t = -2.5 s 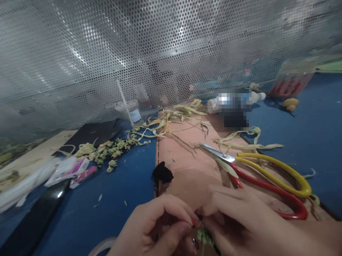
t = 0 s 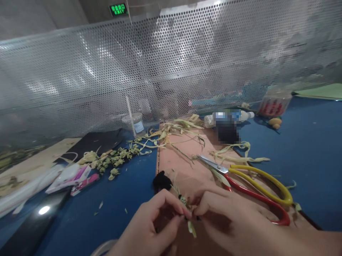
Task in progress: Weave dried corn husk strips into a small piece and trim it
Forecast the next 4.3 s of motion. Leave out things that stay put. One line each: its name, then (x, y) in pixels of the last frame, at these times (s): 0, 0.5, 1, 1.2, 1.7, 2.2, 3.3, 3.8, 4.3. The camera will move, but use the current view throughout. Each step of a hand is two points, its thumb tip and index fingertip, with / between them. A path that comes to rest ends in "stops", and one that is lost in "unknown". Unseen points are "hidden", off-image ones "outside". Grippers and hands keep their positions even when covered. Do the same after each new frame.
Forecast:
small woven corn husk piece with black tie: (185, 205) (184, 214) (183, 213) (185, 217) (184, 218) (183, 212) (186, 214) (181, 204) (173, 206)
scissors with red and yellow handles: (240, 181) (240, 181) (240, 181) (240, 181) (240, 181) (240, 181) (240, 181) (235, 187) (240, 161)
right hand: (210, 220)/(199, 225) (205, 228)/(198, 232) (196, 222)/(197, 234) (195, 225)/(198, 237) (194, 225)/(196, 235) (192, 223)/(185, 223) (207, 217)/(200, 221) (215, 174)/(218, 177) (239, 161)/(241, 158)

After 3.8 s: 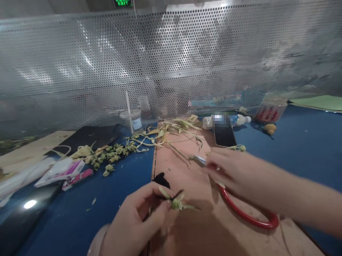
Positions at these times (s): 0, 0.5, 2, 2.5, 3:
small woven corn husk piece with black tie: (177, 203) (168, 205) (164, 212) (160, 200) (162, 196)
scissors with red and yellow handles: (230, 188) (235, 163) hidden hidden hidden
left hand: (173, 202)/(171, 203) (168, 191)/(169, 180) (168, 195)/(175, 195) (161, 182)/(168, 180) (160, 180)/(168, 178)
right hand: (212, 176)/(214, 178) (234, 164)/(237, 161) unknown

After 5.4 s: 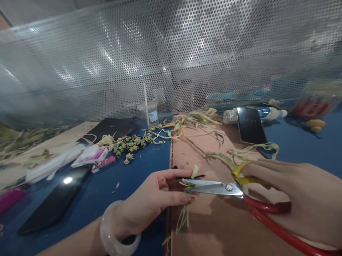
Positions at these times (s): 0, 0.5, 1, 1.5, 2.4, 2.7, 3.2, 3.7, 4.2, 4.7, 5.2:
small woven corn husk piece with black tie: (189, 189) (194, 197) (193, 203) (194, 208) (193, 205) (192, 203) (194, 197) (185, 188) (187, 196) (203, 217) (205, 219)
scissors with red and yellow handles: hidden hidden hidden (252, 201) (250, 201) (250, 200) (254, 189) (248, 176) (256, 170) (242, 210) (242, 215)
left hand: (193, 201)/(195, 175) (195, 214)/(199, 185) (195, 218)/(203, 188) (197, 223)/(205, 193) (196, 218)/(201, 186) (196, 218)/(200, 185) (197, 217)/(201, 187) (194, 204)/(187, 164) (201, 219)/(193, 171) (227, 244)/(228, 206) (230, 247)/(228, 199)

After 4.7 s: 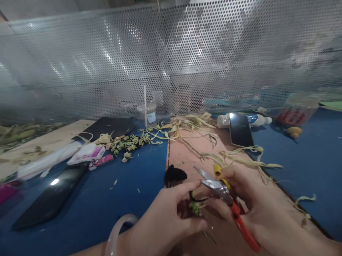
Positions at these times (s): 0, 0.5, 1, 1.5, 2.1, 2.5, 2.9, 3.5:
small woven corn husk piece with black tie: (196, 207) (197, 208) (200, 207) (200, 215) (201, 216) (203, 219) (204, 228) (183, 196)
scissors with red and yellow handles: (229, 199) (228, 202) (233, 201) (236, 188) (234, 199) (233, 200) (229, 199) (239, 179)
left hand: (215, 227)/(217, 198) (217, 229)/(217, 192) (216, 219)/(217, 195) (205, 202)/(205, 205) (206, 198)/(210, 207) (209, 202)/(214, 210) (214, 215)/(213, 217) (185, 179)/(188, 189)
right hand: (208, 205)/(214, 189) (212, 210)/(213, 190) (207, 202)/(211, 191) (213, 197)/(211, 183) (211, 209)/(210, 189) (211, 210)/(211, 193) (209, 214)/(206, 192) (228, 183)/(229, 176)

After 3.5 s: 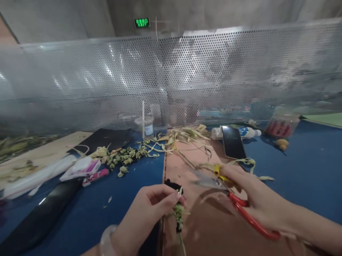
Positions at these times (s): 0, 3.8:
small woven corn husk piece with black tie: (179, 213) (185, 245)
scissors with red and yellow handles: (232, 193) (248, 235)
left hand: (181, 194)/(184, 205) (198, 226)/(191, 229)
right hand: (223, 197)/(223, 190) (254, 252)/(244, 241)

